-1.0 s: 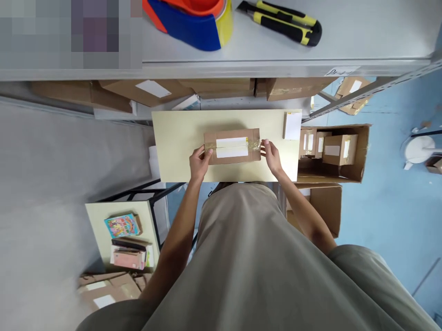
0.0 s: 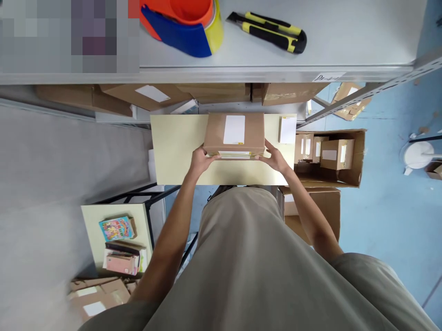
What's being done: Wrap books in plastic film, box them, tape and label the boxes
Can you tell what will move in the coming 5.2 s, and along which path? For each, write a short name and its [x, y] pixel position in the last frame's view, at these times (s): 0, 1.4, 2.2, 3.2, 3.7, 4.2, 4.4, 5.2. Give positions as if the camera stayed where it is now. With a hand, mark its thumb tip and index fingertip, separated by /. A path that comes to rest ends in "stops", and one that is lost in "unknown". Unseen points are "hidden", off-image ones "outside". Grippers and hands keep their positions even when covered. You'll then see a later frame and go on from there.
white adhesive label: [288, 131] [288, 131] [290, 131] [289, 161] [272, 161] [234, 164] [205, 168] [159, 172]
left hand: [223, 155]/[214, 149] [268, 147]/[273, 131] [274, 153]/[282, 136] [282, 150]/[284, 150] [254, 173]/[253, 173] [215, 175]/[216, 176] [196, 175]/[199, 175] [162, 176]/[166, 177]
right hand: [254, 150]/[258, 138] [280, 142]/[280, 128] [290, 151]/[284, 151] [295, 159]/[293, 159] [280, 149]/[281, 147] [236, 150]/[243, 145] [206, 161]/[212, 155] [160, 176]/[170, 176]

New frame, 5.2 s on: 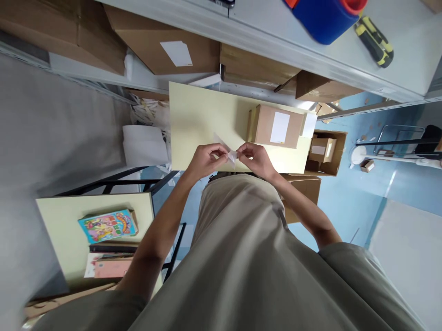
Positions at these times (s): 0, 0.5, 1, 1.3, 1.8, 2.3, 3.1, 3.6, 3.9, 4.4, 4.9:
white adhesive label: [228, 151] [233, 144] [239, 142] [257, 135] [283, 142] [291, 139] [279, 127] [277, 126] stops
label backing paper: [224, 148] [123, 114] [129, 96] hidden hidden hidden hidden hidden hidden hidden hidden
left hand: [227, 156]/[227, 158] [118, 120]/[122, 121] [198, 111]/[193, 124] [257, 134]/[247, 142] [284, 142]/[269, 146] [291, 138]/[278, 142] [271, 126]/[271, 127] [270, 126]/[268, 127] stops
right hand: [234, 155]/[237, 156] [241, 151]/[244, 152] [251, 148]/[253, 150] [261, 156]/[257, 155] [293, 144]/[289, 147] [299, 140]/[294, 144] [285, 125]/[284, 132] [283, 124]/[282, 131] [283, 125]/[282, 131] [281, 125]/[280, 131] [280, 126]/[279, 131]

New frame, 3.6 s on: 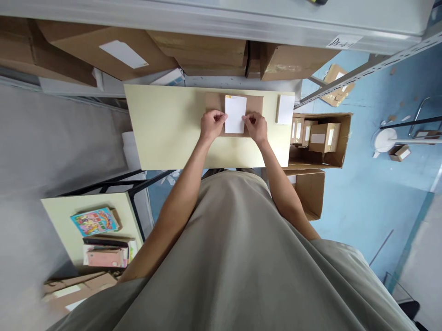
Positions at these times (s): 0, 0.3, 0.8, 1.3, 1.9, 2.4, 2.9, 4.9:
left hand: [227, 116]/[225, 117] [226, 116]/[225, 117] [225, 116]/[225, 118] [225, 117]/[225, 119] [224, 116]/[225, 120] [225, 116]/[225, 119] [236, 118]/[229, 107] [209, 136]/[206, 126]
right hand: [239, 112]/[245, 120] [239, 112]/[245, 121] [240, 114]/[244, 120] [241, 114]/[243, 121] [242, 115]/[244, 121] [241, 115]/[244, 118] [237, 112]/[236, 105] [255, 137]/[258, 128]

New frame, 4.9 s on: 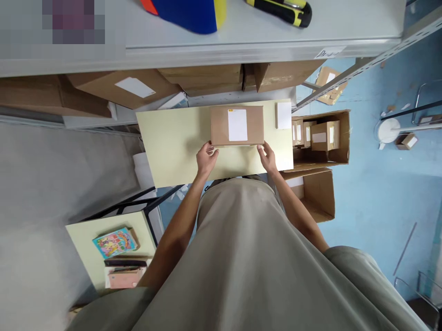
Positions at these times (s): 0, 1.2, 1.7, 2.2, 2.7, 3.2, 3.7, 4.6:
small taped cardboard box: [237, 126] [267, 158] [312, 157] [322, 133] [316, 138] stops
white adhesive label: [238, 125] [282, 143] hidden hidden hidden hidden hidden hidden
left hand: [216, 149]/[212, 140] [255, 155]/[249, 147] [320, 146]/[319, 141] [338, 132]/[342, 125] [304, 152]/[293, 148] [210, 210]/[211, 197] [114, 278]/[121, 261] [120, 255]/[124, 250]
right hand: [259, 145]/[260, 136] [302, 170]/[296, 164] [341, 171]/[333, 168] [340, 146]/[332, 144] [329, 146]/[318, 142] [230, 184]/[225, 175] [114, 269]/[125, 251] [121, 232]/[121, 227]

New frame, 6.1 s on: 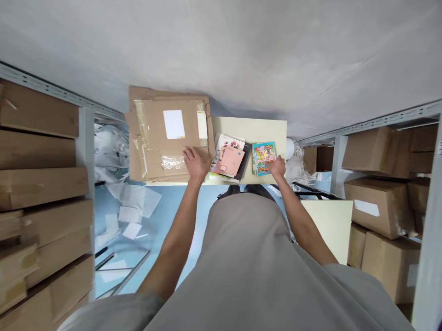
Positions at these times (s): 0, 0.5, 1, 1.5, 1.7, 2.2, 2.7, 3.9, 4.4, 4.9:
colorful blue children's book: [264, 157] [258, 141] [204, 131] [264, 163] [297, 186] [373, 256] [410, 295] [436, 322] [417, 320] [414, 309]
flattened cardboard box with white label: [173, 137] [177, 140] [177, 139] [191, 135] stops
left hand: [209, 159]/[192, 147] [202, 163]/[192, 152] [195, 164]/[189, 152] [252, 154]/[255, 136] [288, 180]/[290, 181] [363, 248]/[346, 235] [392, 299]/[378, 281] [404, 315]/[394, 298] [410, 307]/[384, 284] [405, 306]/[386, 285]
right hand: [265, 163]/[276, 157] [259, 146]/[261, 141] [205, 134]/[208, 129] [262, 162]/[262, 164] [300, 185]/[304, 180] [358, 260]/[356, 251] [387, 283]/[384, 274] [419, 328]/[408, 298] outside/[401, 303] [415, 330]/[403, 306]

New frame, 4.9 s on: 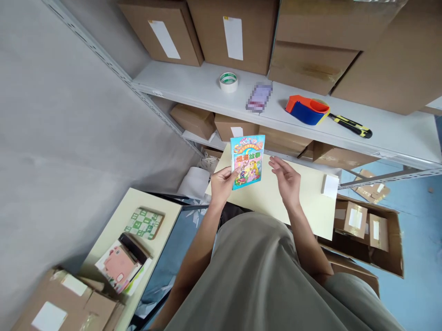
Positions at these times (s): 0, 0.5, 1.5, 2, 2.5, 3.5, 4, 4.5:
colorful blue children's book: [247, 162] [260, 164] [255, 159] [254, 166] [251, 172] [251, 172] [252, 165] [268, 163]
left hand: [244, 169]/[242, 169] [244, 171]/[238, 162] [257, 177]/[258, 169] [239, 167]/[238, 167] [232, 167]/[236, 173] [234, 169]/[232, 167] [231, 160]/[234, 164] [270, 182]/[281, 179]
right hand: [273, 165]/[270, 157] [265, 166]/[262, 166] [258, 164]/[255, 164] [262, 167]/[260, 165] [264, 172]/[264, 173] [264, 172]/[261, 174] [269, 166]/[260, 175] [248, 170]/[244, 166]

